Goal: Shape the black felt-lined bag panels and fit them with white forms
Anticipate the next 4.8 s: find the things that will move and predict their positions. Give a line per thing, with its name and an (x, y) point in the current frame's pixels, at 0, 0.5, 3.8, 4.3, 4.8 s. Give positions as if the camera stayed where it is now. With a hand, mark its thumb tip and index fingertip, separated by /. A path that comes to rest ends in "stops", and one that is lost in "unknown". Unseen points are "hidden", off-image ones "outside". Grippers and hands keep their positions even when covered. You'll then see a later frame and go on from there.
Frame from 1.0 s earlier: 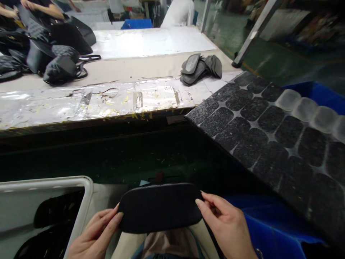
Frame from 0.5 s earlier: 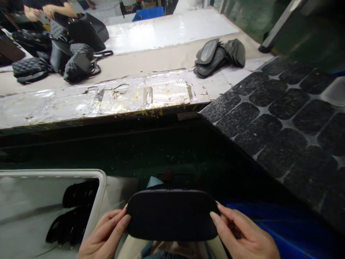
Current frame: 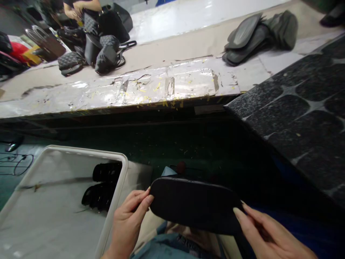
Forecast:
black quilted bag: (195, 205) (194, 202) (188, 203) (190, 201) (192, 202)

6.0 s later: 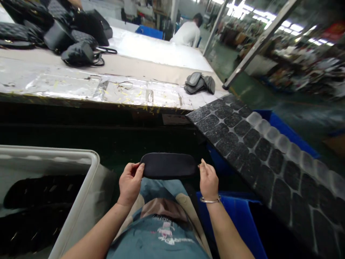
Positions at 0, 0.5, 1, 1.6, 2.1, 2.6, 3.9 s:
black quilted bag: (169, 165) (171, 165) (166, 165) (167, 166) (159, 164) (165, 164) (176, 163)
left hand: (145, 164)/(142, 167) (146, 165)/(141, 166) (144, 165)/(142, 167) (196, 191)/(186, 159) (176, 184)/(173, 157) (157, 176)/(155, 154) (151, 151)/(157, 146)
right hand: (200, 164)/(199, 159) (138, 181)/(150, 155) (172, 179)/(179, 157) (181, 182)/(179, 164) (179, 178)/(179, 160) (177, 176)/(179, 158) (199, 161)/(190, 156)

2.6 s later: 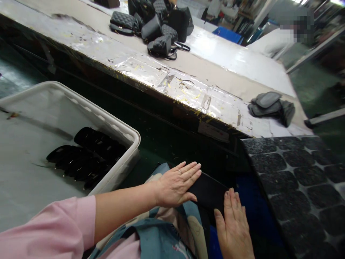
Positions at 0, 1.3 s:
black quilted bag: (208, 191) (222, 199)
left hand: (198, 203)/(202, 173) (212, 177)/(213, 170)
right hand: (216, 212)/(228, 193) (248, 210)/(235, 194)

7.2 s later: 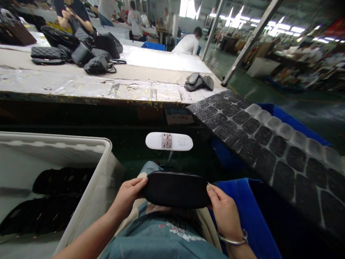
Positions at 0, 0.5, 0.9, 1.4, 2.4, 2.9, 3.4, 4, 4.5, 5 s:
black quilted bag: (176, 189) (185, 184) (184, 185) (203, 199) (210, 199) (202, 199) (206, 197) (197, 194) stops
left hand: (149, 180)/(152, 183) (161, 172)/(163, 171) (164, 168)/(166, 171) (187, 168)/(188, 154) (191, 163)/(196, 156) (175, 171)/(180, 158) (172, 185)/(178, 170) (172, 172)/(175, 175) (169, 171)/(177, 175) (171, 178)/(176, 173)
right hand: (208, 187)/(203, 183) (210, 184)/(206, 185) (207, 185)/(205, 187) (241, 213)/(236, 203) (238, 225)/(239, 207) (232, 231)/(236, 207) (242, 229)/(242, 212) (223, 203)/(225, 192) (229, 201)/(227, 194) (229, 214)/(231, 192)

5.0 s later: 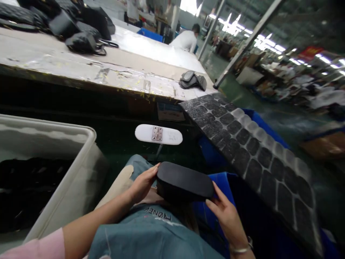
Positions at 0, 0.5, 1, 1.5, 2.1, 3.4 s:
black quilted bag: (184, 183) (183, 181) (187, 186) (184, 185) (182, 183) (43, 215)
left hand: (160, 169)/(165, 164) (162, 166)/(167, 162) (164, 173)/(165, 164) (161, 170)/(163, 162) (160, 162)/(162, 159) (10, 204)/(41, 198)
right hand: (209, 200)/(213, 182) (207, 192)/(210, 178) (210, 201)/(214, 184) (213, 190)/(209, 182) (213, 175)/(212, 165) (74, 174)/(58, 168)

